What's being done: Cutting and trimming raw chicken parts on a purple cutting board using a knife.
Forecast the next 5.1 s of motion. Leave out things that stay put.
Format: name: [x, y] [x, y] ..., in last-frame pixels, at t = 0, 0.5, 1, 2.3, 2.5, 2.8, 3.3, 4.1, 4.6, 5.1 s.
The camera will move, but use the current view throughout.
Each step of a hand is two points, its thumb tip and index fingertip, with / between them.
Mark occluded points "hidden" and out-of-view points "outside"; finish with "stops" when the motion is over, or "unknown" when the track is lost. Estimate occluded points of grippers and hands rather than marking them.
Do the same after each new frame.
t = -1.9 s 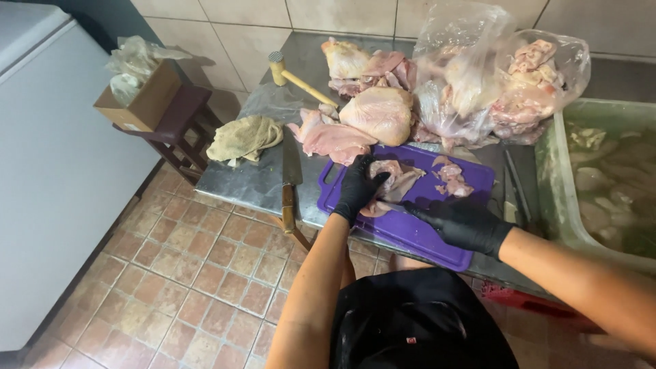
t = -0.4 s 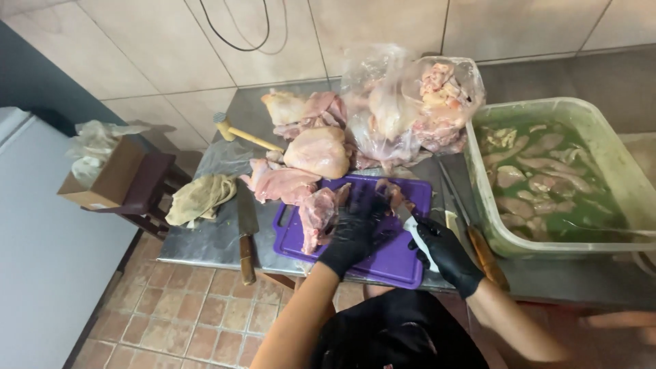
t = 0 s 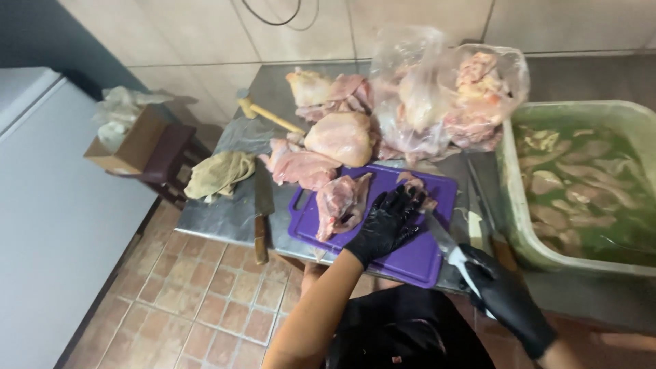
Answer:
white-handled knife: [451, 251] [385, 238] [375, 218] [444, 223] [461, 240] [461, 251] [414, 253] [345, 238] [328, 222] [347, 220]
bony raw chicken carcass piece: [340, 203] [345, 201] [345, 203] [323, 206] [323, 206] [322, 203] [342, 203] [344, 197] stops
left hand: [418, 224]/[416, 191] [355, 216]/[324, 187] [358, 215]/[329, 193] [433, 232]/[433, 193] [430, 225]/[423, 185] [349, 194]/[328, 169] [322, 212]/[323, 180] [326, 222]/[321, 219] [324, 225]/[322, 228] [328, 228]/[323, 227]
right hand: [465, 264]/[464, 244] [390, 256]/[389, 241] [382, 230]/[379, 208] [457, 243]/[455, 215] [478, 264]/[473, 241] [475, 284]/[472, 249] [440, 287]/[427, 257] [364, 261]/[348, 241] [329, 232]/[327, 225] [372, 227]/[347, 220]

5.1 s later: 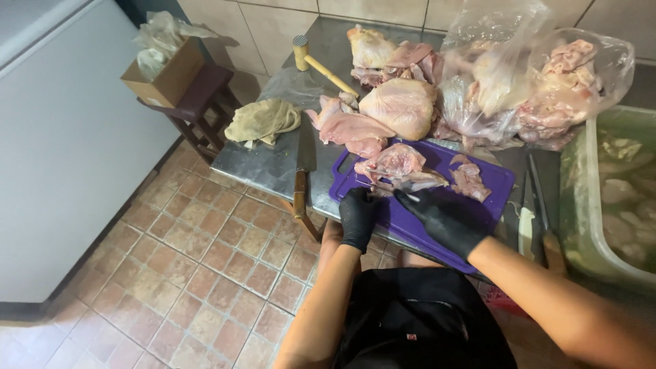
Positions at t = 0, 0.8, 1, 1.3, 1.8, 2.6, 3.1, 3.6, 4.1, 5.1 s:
white-handled knife: [403, 194] [470, 228] [482, 234] [472, 240] [450, 236] [421, 215] [428, 211] [479, 230] [489, 207] [507, 206]
thin strip of chicken meat: hidden [403, 194] [410, 209] [419, 214] [400, 212] [400, 206] [406, 205] [416, 206] stops
left hand: [379, 198]/[373, 196] [407, 209]/[405, 206] [415, 243]/[419, 220] [414, 238]/[420, 212] [406, 245]/[410, 223] [417, 236]/[411, 224] [418, 229]/[412, 222] [407, 222]/[405, 221] [381, 163]/[384, 165] [545, 62]/[580, 21]
right hand: [427, 205]/[403, 194] [494, 264]/[478, 226] [501, 263]/[493, 235] [487, 269]/[481, 241] [471, 265]/[455, 237] [444, 229]/[424, 219] [452, 222]/[426, 211] [497, 260]/[484, 229] [498, 237]/[502, 212] [516, 279]/[523, 260]

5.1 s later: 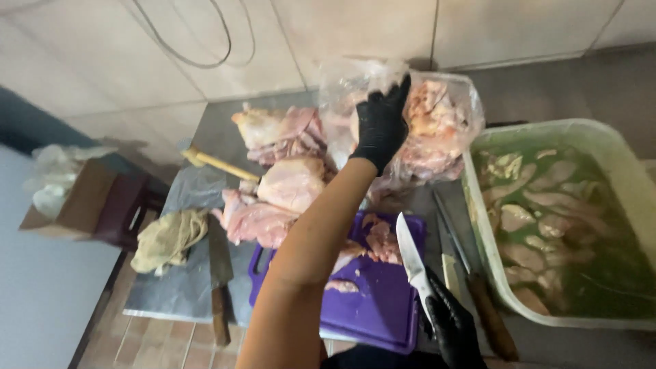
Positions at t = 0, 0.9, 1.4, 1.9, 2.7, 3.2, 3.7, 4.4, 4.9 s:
white-handled knife: [416, 271] [420, 279] [410, 285] [396, 283] [368, 284] [353, 291] [319, 258] [416, 285] [413, 289]
bony raw chicken carcass piece: [348, 253] [348, 253] [326, 268] [324, 265] [307, 254] [306, 253] [300, 256] [300, 262] [325, 264]
left hand: [398, 118]/[408, 78] [358, 234]/[362, 208] [325, 291]/[308, 248] [316, 292]/[303, 241] [330, 250]/[320, 246] [318, 258]/[313, 250] [319, 260]/[312, 257] [371, 239]/[379, 239] [318, 235]/[309, 221]
right hand: [445, 359]/[447, 330] [431, 308]/[432, 277] [421, 315]/[421, 282] [410, 310]/[409, 284] [383, 307]/[383, 281] [365, 309]/[359, 288] [337, 280]/[328, 261] [438, 319]/[431, 287] [434, 310]/[423, 286]

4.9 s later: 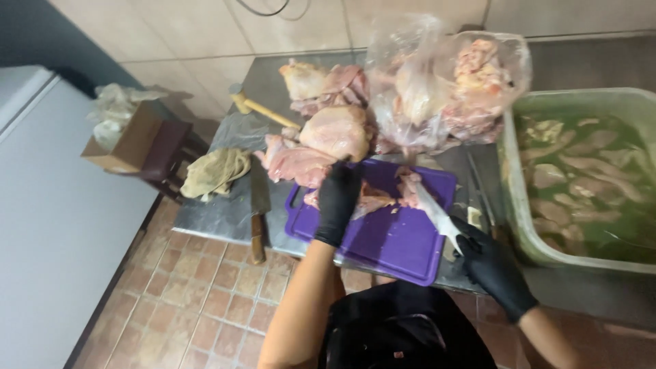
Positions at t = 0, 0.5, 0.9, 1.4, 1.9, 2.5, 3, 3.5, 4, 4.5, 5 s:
white-handled knife: [441, 221] [417, 233] [382, 233] [369, 229] [402, 231] [394, 224] [389, 233] [430, 234] [426, 250] [414, 251] [391, 240]
bony raw chicken carcass piece: [359, 199] [347, 191] [345, 201] [338, 220] [341, 216] [341, 221] [339, 223] [328, 190] [346, 210] [364, 204] [354, 191]
small pink chicken morsel: hidden hidden hidden hidden hidden [378, 202] [387, 208] [396, 203] hidden hidden hidden
left hand: [356, 170]/[349, 157] [332, 203]/[334, 197] [341, 212]/[330, 194] [330, 206]/[323, 202] [328, 210]/[324, 208] [330, 213]/[322, 209] [326, 216]/[318, 210] [322, 203]/[312, 182] [324, 236]/[323, 207] [358, 221]/[349, 177] [333, 202]/[333, 205]
right hand: [458, 240]/[451, 220] [434, 257]/[431, 233] [397, 252]/[389, 228] [392, 243]/[383, 235] [416, 240]/[414, 234] [406, 236]/[406, 231] [400, 249]/[399, 239] [440, 247]/[436, 230] [445, 271]/[442, 249] [436, 275]/[434, 252] [404, 257]/[401, 239]

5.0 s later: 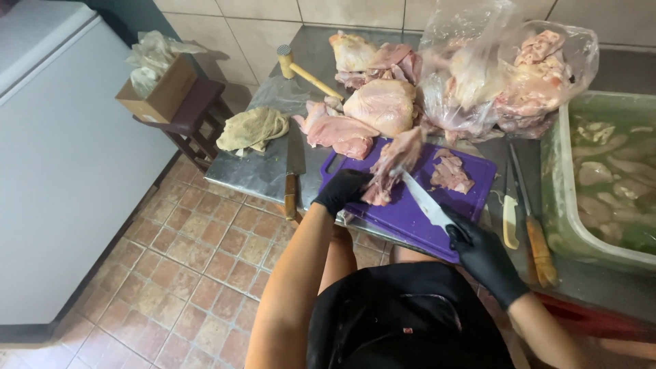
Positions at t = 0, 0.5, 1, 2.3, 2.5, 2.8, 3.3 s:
white-handled knife: [433, 210] [418, 218] [407, 209] [389, 200] [389, 199] [395, 205] [426, 219]
bony raw chicken carcass piece: [394, 164] [391, 158] [410, 161] [410, 162] [404, 156] [392, 148] [390, 147]
left hand: [371, 171]/[370, 175] [385, 187]/[374, 164] [395, 185]/[392, 164] [394, 189]/[390, 163] [392, 180]/[388, 159] [384, 156]/[375, 141] [380, 223]/[368, 195]
right hand: [445, 227]/[442, 211] [444, 247]/[431, 222] [439, 226]/[422, 215] [403, 212]/[405, 212] [407, 216]/[411, 213] [417, 218]/[405, 207] [438, 231]/[433, 216]

